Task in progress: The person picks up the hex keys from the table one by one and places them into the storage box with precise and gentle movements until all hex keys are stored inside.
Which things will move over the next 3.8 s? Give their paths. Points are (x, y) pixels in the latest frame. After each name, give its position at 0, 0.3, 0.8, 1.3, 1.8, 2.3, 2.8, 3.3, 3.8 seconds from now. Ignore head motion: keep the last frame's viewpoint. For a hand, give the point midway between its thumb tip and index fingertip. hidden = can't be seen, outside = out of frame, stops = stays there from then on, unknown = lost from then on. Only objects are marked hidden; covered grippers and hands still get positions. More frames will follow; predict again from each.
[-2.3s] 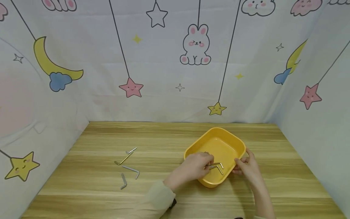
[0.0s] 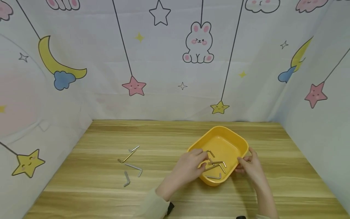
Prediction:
left hand: (203, 162) (196, 163) (184, 168) (173, 168) (157, 169) (139, 168) (130, 171) (127, 173) (131, 173)

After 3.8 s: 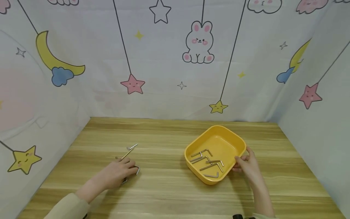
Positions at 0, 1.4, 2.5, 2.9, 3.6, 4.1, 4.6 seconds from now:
short thick silver hex key: (125, 180) (133, 175) (159, 170) (168, 166) (192, 158) (204, 153) (212, 151)
left hand: (129, 171) (129, 170) (152, 167) (161, 164) (185, 155) (198, 152) (205, 148)

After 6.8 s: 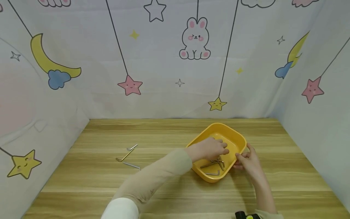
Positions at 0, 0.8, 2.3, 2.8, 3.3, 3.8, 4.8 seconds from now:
left hand: (219, 155) (216, 152) (185, 155) (171, 153) (156, 155) (142, 158) (135, 161)

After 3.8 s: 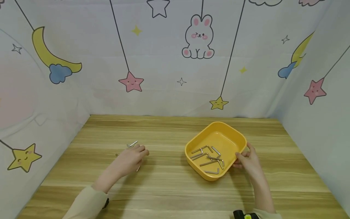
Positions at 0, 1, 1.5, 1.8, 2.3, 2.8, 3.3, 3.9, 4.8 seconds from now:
long silver hex key: (138, 168) (139, 164) (139, 165) (140, 165) (142, 166) (145, 166) (150, 164) (167, 163) (195, 150)
left hand: (142, 156) (136, 158) (137, 159) (138, 160) (139, 160) (143, 161) (146, 161) (159, 159) (183, 146)

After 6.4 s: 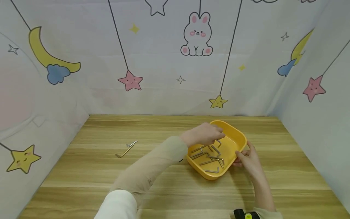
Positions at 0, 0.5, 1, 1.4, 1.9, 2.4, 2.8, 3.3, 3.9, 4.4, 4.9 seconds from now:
long silver hex key: (218, 141) (221, 146) (225, 151) (225, 153) (225, 154) (225, 155) (226, 157) (222, 151) stops
left hand: (214, 138) (217, 143) (223, 148) (225, 150) (223, 149) (222, 152) (220, 156) (212, 156) (203, 157) (191, 149) (179, 142)

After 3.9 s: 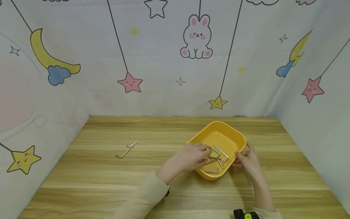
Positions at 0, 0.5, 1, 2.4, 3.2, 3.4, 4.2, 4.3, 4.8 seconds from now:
long gold hex key: (126, 152) (126, 152) (126, 152) hidden hidden (129, 149) (132, 149) (132, 149) (135, 149)
left hand: (204, 158) (191, 150) (179, 144) (131, 142) (126, 149) (126, 149) (129, 150) (129, 151) (133, 149)

